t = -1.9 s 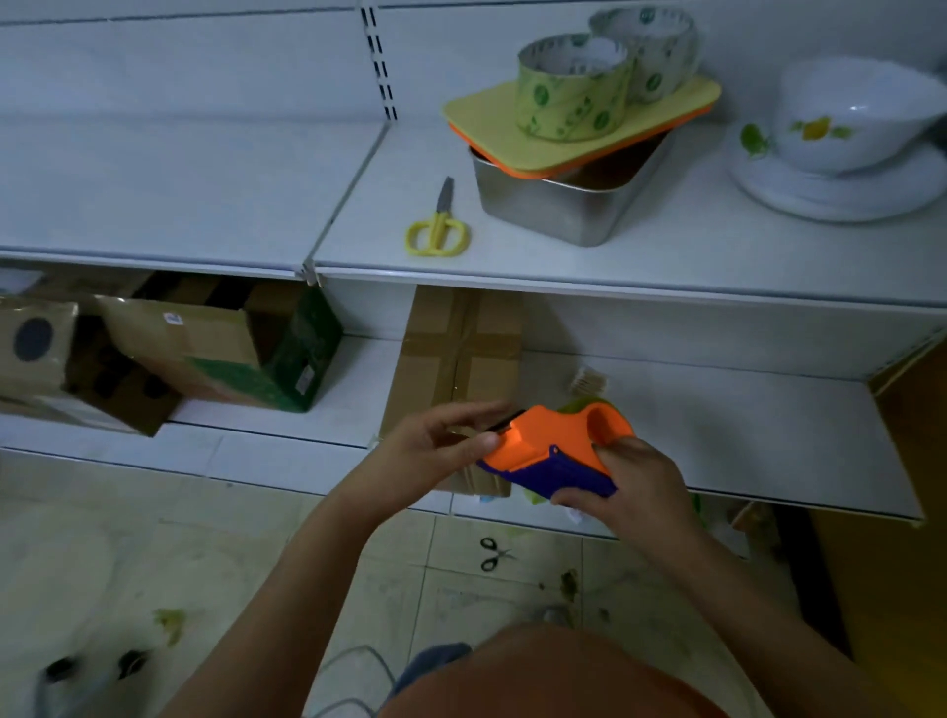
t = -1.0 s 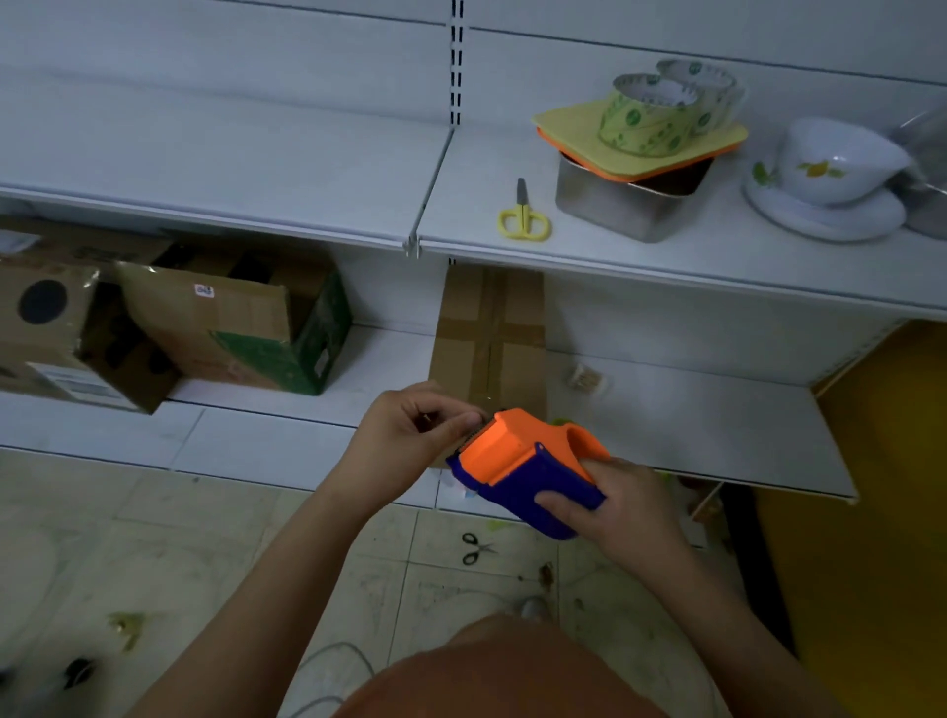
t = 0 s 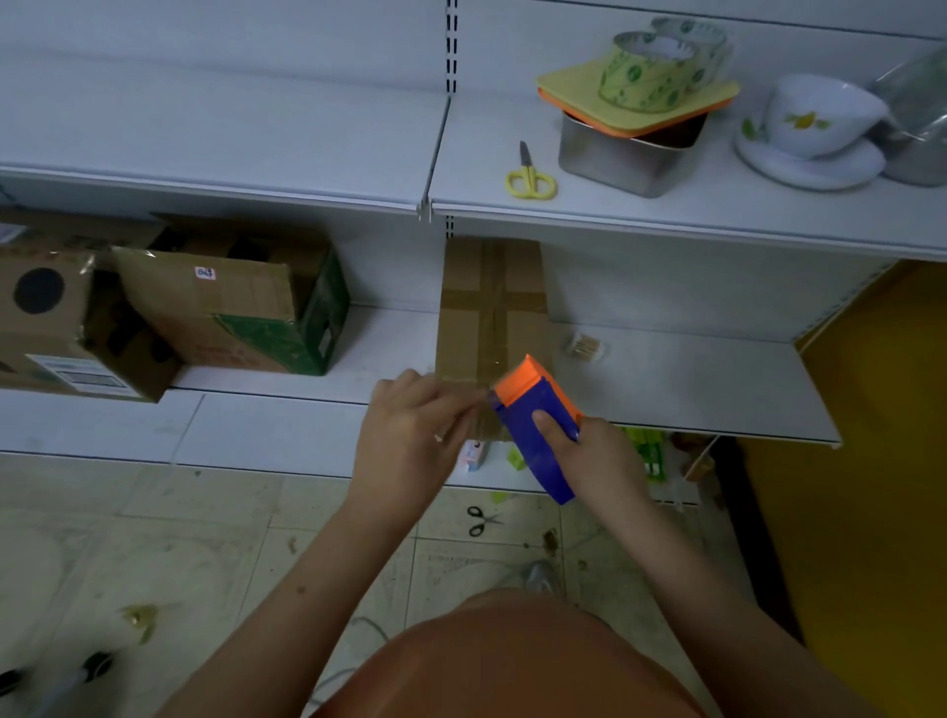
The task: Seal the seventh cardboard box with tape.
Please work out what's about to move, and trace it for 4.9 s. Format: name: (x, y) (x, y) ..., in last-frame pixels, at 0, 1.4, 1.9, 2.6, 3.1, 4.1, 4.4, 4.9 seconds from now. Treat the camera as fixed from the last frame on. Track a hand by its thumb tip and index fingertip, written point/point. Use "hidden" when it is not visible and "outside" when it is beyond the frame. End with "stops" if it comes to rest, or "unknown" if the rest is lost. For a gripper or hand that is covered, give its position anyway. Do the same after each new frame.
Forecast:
orange and blue tape dispenser: (540, 423) (589, 349) (577, 353) (581, 351) (621, 348) (615, 317) (625, 300) (639, 338)
brown cardboard box with crossed tape: (493, 329) (493, 329) (493, 329) (503, 335) (506, 379) (499, 389) (504, 363) (512, 356)
left hand: (469, 403)/(478, 391) (427, 376)/(428, 371) (436, 386)/(438, 383) (444, 394)/(445, 397) (446, 370)/(445, 366) (467, 337)/(447, 300) (468, 289)/(450, 265) (457, 308)/(441, 330)
right hand: (539, 411)/(571, 454) (582, 354)/(581, 366) (574, 354)/(569, 371) (575, 353)/(571, 366) (622, 344)/(612, 357) (616, 308)/(602, 321) (627, 293)/(610, 308) (617, 341)/(611, 359)

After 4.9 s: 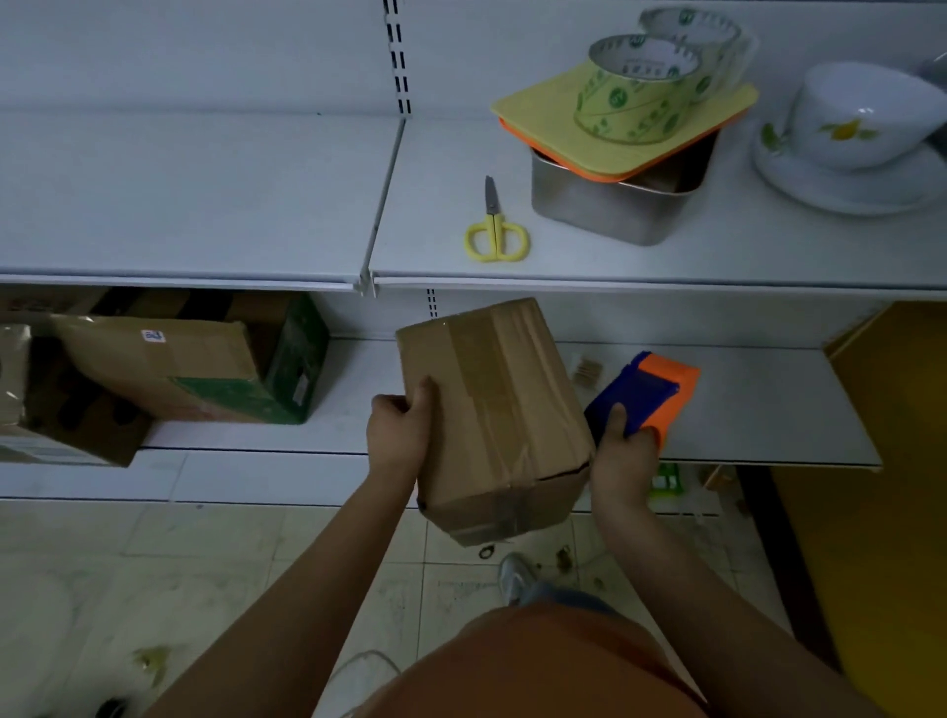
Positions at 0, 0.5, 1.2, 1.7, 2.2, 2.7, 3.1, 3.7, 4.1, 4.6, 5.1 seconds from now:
orange and blue tape dispenser: (644, 400) (645, 425) (647, 433) (577, 415) (517, 419) (503, 402) (376, 412) (141, 511) outside outside outside
brown cardboard box with crossed tape: (496, 420) (502, 493) (500, 502) (444, 473) (394, 543) (384, 518) (282, 571) outside outside outside outside
left hand: (426, 378)/(411, 399) (453, 511)/(419, 461) (508, 487)/(408, 401) (454, 489)/(345, 379) (403, 516)/(290, 424) (387, 487)/(303, 380) (283, 542)/(87, 488) outside unknown
right hand: (618, 405)/(612, 424) (625, 429)/(613, 460) (630, 427)/(617, 463) (561, 409)/(552, 438) (508, 408)/(503, 433) (491, 390)/(492, 409) (366, 403)/(368, 424) (113, 507)/(127, 531) outside outside outside

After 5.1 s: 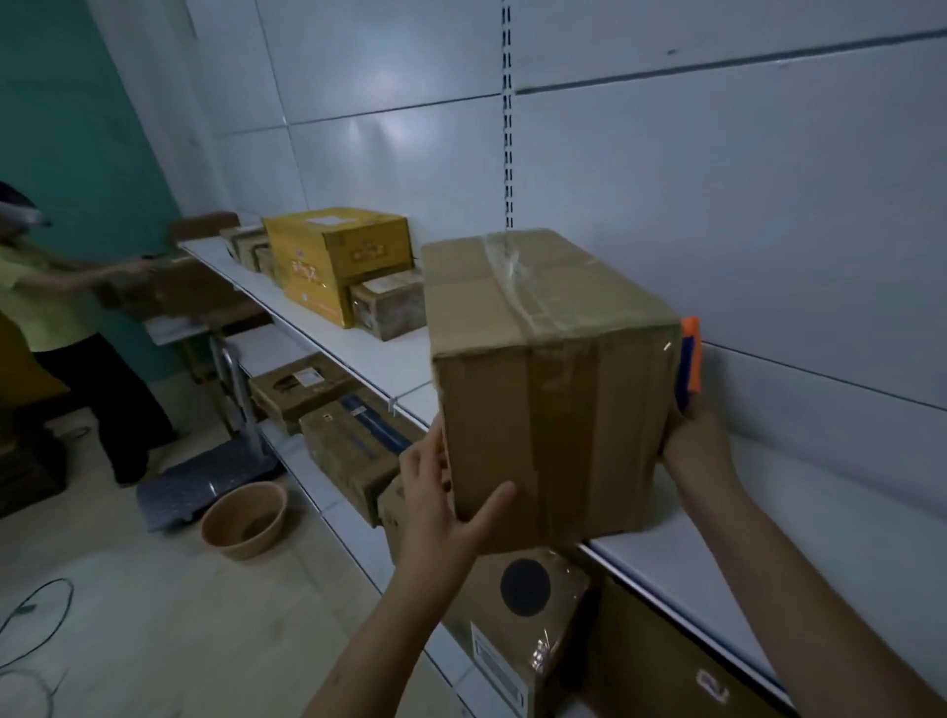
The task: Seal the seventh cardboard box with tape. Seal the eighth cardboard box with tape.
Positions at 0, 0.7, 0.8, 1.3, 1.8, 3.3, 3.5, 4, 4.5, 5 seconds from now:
orange and blue tape dispenser: (690, 363) (670, 353) (667, 352) (653, 345) (541, 326) (570, 319) (553, 316) (639, 431) outside outside
brown cardboard box with crossed tape: (550, 388) (506, 353) (510, 351) (506, 320) (485, 335) (477, 338) (471, 332) (542, 349) stops
left hand: (520, 488)/(455, 410) (380, 352)/(337, 291) (378, 344)/(330, 280) (455, 313)/(478, 277) (390, 341)/(367, 319) (400, 310)/(386, 280) (401, 308)/(386, 271) (490, 479)/(511, 478) outside outside
right hand: (652, 386)/(644, 404) (546, 356)/(521, 355) (543, 364)/(516, 363) (650, 341)/(641, 372) (535, 326)/(534, 352) (576, 302)/(563, 318) (560, 305)/(550, 320) (652, 426)/(629, 436) outside outside

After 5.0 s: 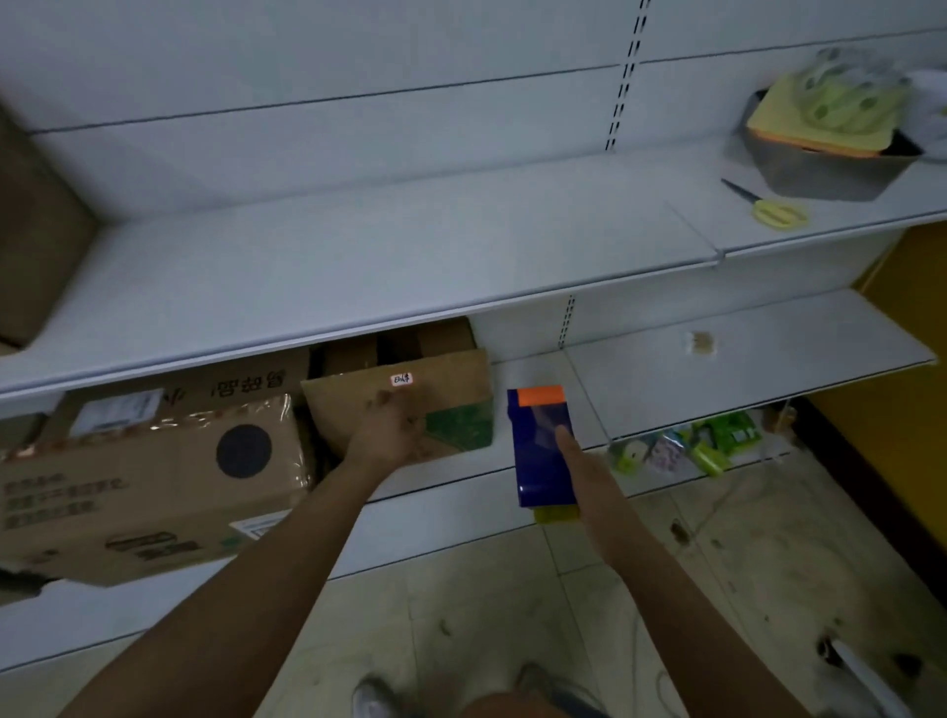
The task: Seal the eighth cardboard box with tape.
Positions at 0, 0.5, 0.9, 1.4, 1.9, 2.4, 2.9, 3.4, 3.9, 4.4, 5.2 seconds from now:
orange and blue tape dispenser: (543, 449) (559, 452) (606, 442) (683, 416) (538, 468) (497, 449) (501, 468) (507, 471) (503, 459) (485, 468) (467, 462)
brown and green cardboard box: (400, 400) (401, 397) (464, 415) (499, 460) (483, 472) (472, 472) (469, 464) (461, 453) stops
left hand: (430, 427)/(415, 418) (464, 403)/(440, 367) (488, 480)/(478, 465) (500, 556)/(476, 513) (489, 535)/(490, 468) (454, 519)/(461, 467) (484, 463)/(470, 413) (499, 430)/(504, 425) (440, 378)/(443, 368) (404, 396)/(406, 394) (397, 406)/(394, 415)
right hand: (559, 429)/(534, 451) (574, 437)/(558, 465) (619, 427)/(600, 443) (706, 405)/(677, 406) (542, 447)/(543, 453) (494, 418)/(495, 430) (494, 440)/(497, 446) (507, 418)/(501, 441) (501, 464)/(503, 471) (475, 465)/(482, 479) (446, 455)/(459, 441)

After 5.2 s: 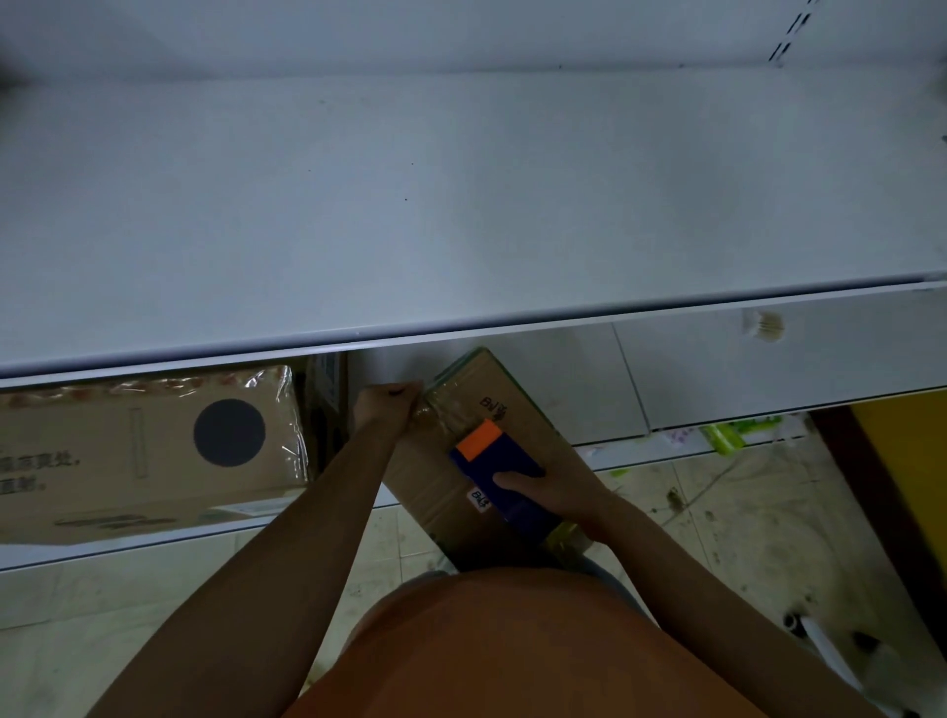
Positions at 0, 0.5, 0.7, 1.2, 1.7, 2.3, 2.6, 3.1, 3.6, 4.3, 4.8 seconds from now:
orange and blue tape dispenser: (512, 483) (507, 472) (509, 465) (537, 500) (537, 498) (577, 515) (620, 565) (609, 576) (602, 581) (669, 625) (554, 574)
brown and green cardboard box: (485, 463) (482, 457) (484, 457) (493, 457) (488, 454) (487, 442) (485, 440) (486, 436) (480, 437) (476, 426) (477, 423)
left hand: (419, 382)/(413, 390) (446, 387)/(437, 356) (451, 380)/(442, 353) (454, 376)/(442, 351) (467, 441)/(469, 405) (469, 406)/(472, 366) (472, 405)/(474, 368) (492, 419)/(478, 367) (499, 431)/(495, 382) (539, 430)/(503, 378) (538, 433)/(504, 378)
right hand: (490, 477)/(499, 447) (486, 462)/(494, 438) (491, 453)/(498, 446) (521, 489)/(536, 472) (514, 485)/(535, 467) (563, 499)/(571, 516) (605, 548)/(623, 584) (589, 551)/(620, 587) (580, 551)/(599, 570) (647, 606)/(689, 643) (548, 552)/(571, 585)

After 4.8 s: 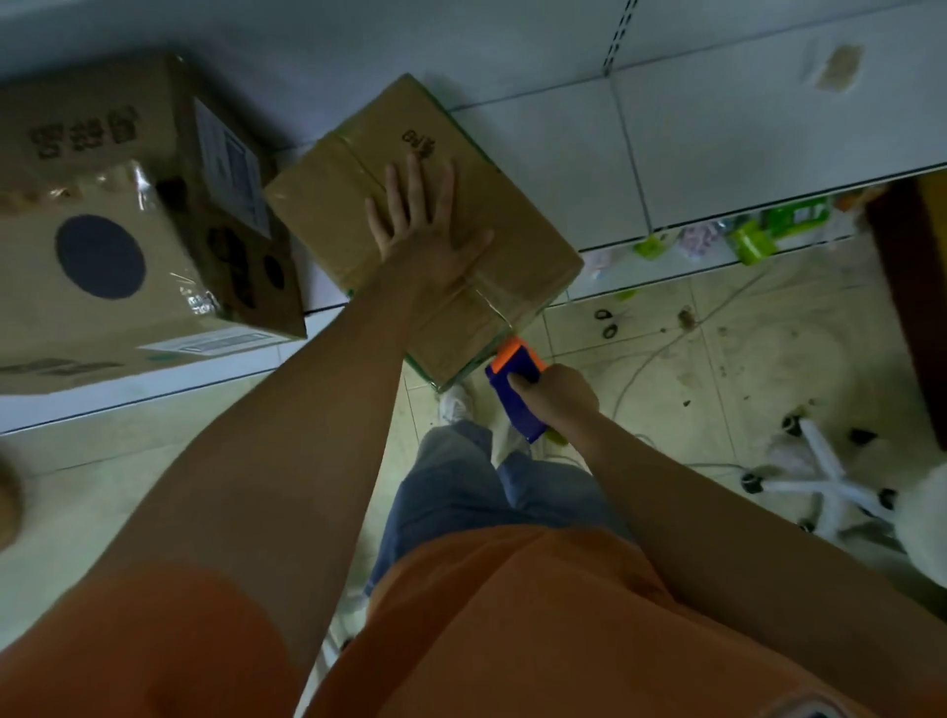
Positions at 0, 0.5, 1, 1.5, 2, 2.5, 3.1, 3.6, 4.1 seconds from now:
orange and blue tape dispenser: (519, 391) (630, 295) (588, 278) (571, 264) (532, 270) (519, 272) (493, 398) (574, 347) (533, 328)
brown and green cardboard box: (423, 232) (421, 239) (416, 250) (411, 242) (407, 226) stops
left hand: (493, 236)/(448, 167) (494, 265)/(466, 201) (508, 364)/(487, 276) (430, 365)/(472, 307) (408, 281)/(392, 207) (419, 286)/(443, 228) (403, 383)/(416, 386) (301, 379)/(307, 374) (312, 368)/(317, 368)
right hand: (514, 370)/(538, 401) (614, 289)/(620, 341) (572, 278)/(597, 310) (557, 283)/(581, 285) (538, 324)/(555, 293) (547, 329)/(553, 285) (518, 429)/(519, 395) (567, 370)/(578, 337) (513, 351)/(557, 324)

